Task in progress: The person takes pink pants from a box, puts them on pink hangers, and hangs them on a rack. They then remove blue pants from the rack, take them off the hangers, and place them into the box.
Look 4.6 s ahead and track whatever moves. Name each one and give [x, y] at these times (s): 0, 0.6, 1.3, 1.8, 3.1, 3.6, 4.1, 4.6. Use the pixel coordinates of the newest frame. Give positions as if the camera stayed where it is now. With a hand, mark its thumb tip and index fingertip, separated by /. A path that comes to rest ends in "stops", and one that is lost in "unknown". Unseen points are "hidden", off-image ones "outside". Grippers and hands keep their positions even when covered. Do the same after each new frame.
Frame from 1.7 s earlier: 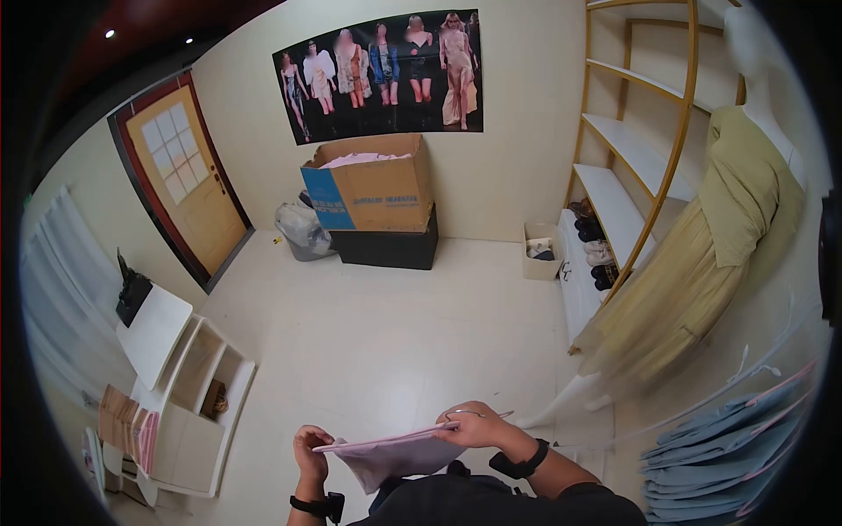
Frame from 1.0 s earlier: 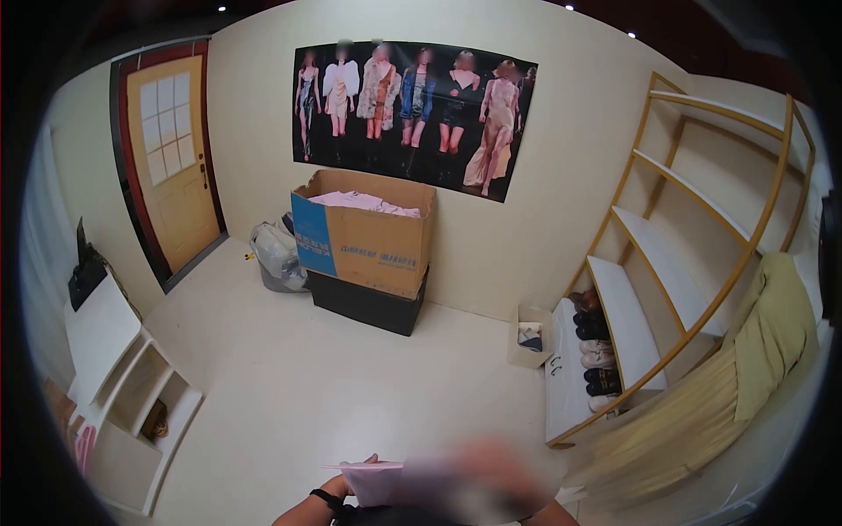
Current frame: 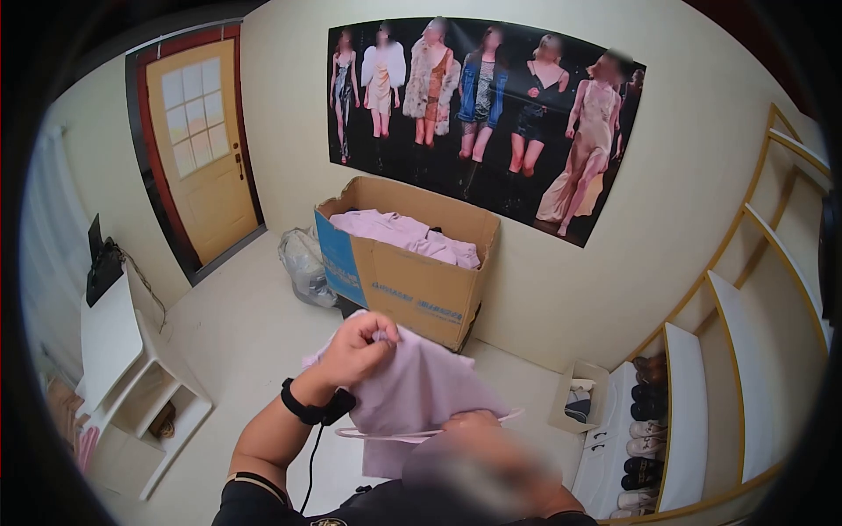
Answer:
pink pants: [414, 388] [436, 211] [416, 187] [401, 255] [393, 236] stops
pink hanger: [414, 434] [453, 376] [512, 264] [537, 253] [464, 240] [376, 264] [275, 320] [219, 361]
left hand: [388, 345]/[392, 340] [400, 107]/[403, 99] [370, 139]/[371, 137] [340, 220]/[337, 221] [424, 242]/[423, 212] [345, 280]/[342, 253] [251, 356]/[240, 333] [219, 408]/[197, 396]
right hand: [448, 437]/[449, 434] [470, 376]/[476, 377] [521, 269]/[528, 271] [550, 253]/[554, 254] [488, 250]/[488, 244] [395, 264]/[389, 253] [261, 267]/[255, 269] [189, 314]/[181, 314]

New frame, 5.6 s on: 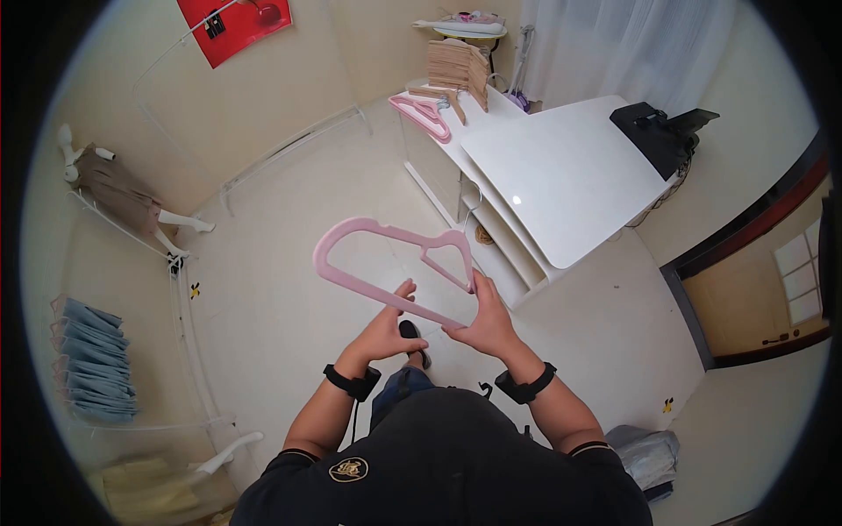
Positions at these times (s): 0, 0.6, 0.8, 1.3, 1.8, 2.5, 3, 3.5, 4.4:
pink hanger: [401, 267] [380, 211] [375, 198] [399, 139] [419, 107] stops
left hand: [427, 347]/[409, 280] [342, 246]/[337, 207] [338, 231]/[335, 205] [355, 152]/[360, 134] [380, 112]/[388, 100] [393, 109]/[407, 100] [394, 111]/[408, 103] stops
right hand: [446, 327]/[472, 268] [421, 231]/[414, 193] [411, 211]/[406, 177] [438, 161]/[441, 140] [443, 129]/[453, 114] [428, 133]/[447, 123] stops

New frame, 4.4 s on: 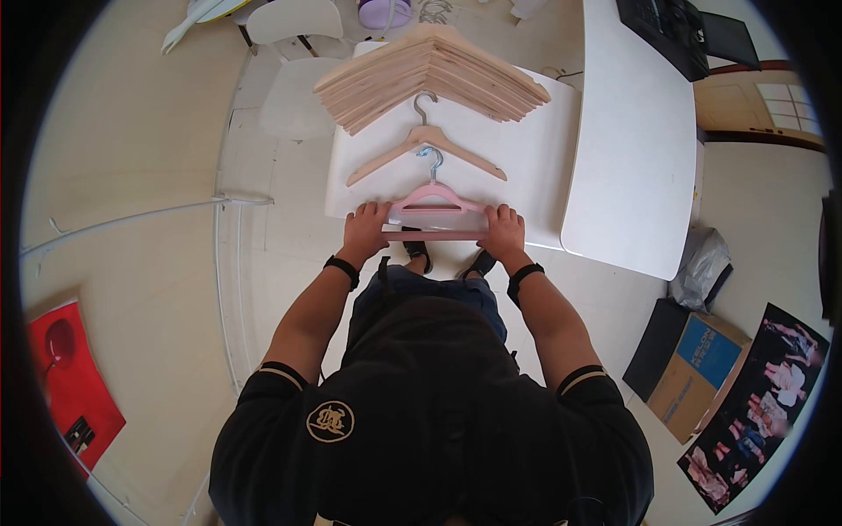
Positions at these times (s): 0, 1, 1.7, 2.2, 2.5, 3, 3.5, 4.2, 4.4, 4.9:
pink hanger: [432, 213] [434, 215] [436, 215] [436, 214] [436, 214] [436, 214] [398, 235] stops
left hand: [384, 242]/[388, 204] [419, 218]/[419, 208] [422, 215]/[423, 213] [414, 215]/[416, 208] [418, 208]/[418, 204] [419, 217]/[424, 204] [370, 308]/[363, 301] [412, 410]/[409, 407] [413, 430]/[413, 427] [451, 426]/[454, 422]
right hand: [482, 244]/[489, 208] [488, 248]/[498, 210] [490, 244]/[497, 213] [488, 246]/[499, 213] [488, 246]/[498, 211] [492, 246]/[505, 207] [471, 215]/[485, 214] [349, 525]/[346, 524] outside outside

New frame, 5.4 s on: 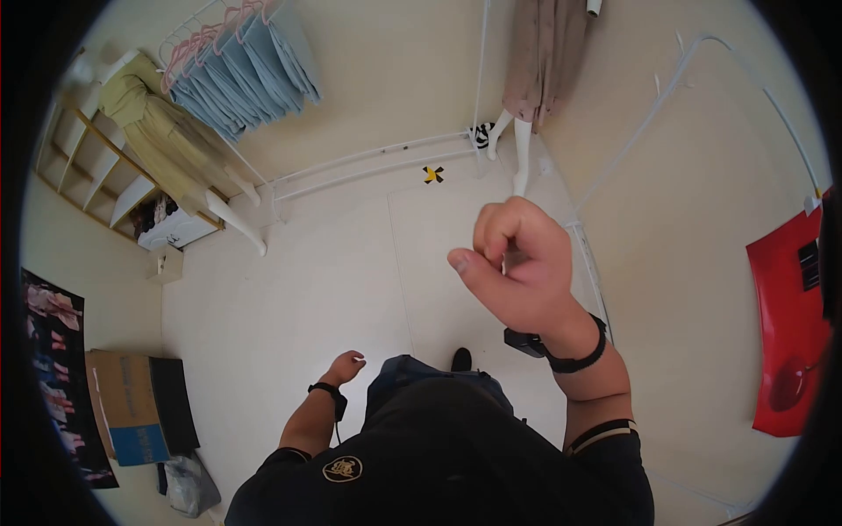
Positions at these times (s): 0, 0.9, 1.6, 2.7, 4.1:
light blue pants: [296, 55] [296, 55] [296, 55] [274, 70] [247, 272]
pink hanger: [270, 11] [270, 11] [270, 11] [250, 11] [198, 255]
left hand: [363, 363]/[360, 357] [302, 259]/[300, 261] [281, 93]/[276, 90] [224, 35]/[224, 46] [210, 300]/[213, 318]
right hand: [448, 264]/[492, 267] [308, 75]/[313, 83] [308, 24]/[309, 22] outside [197, 219]/[196, 220]

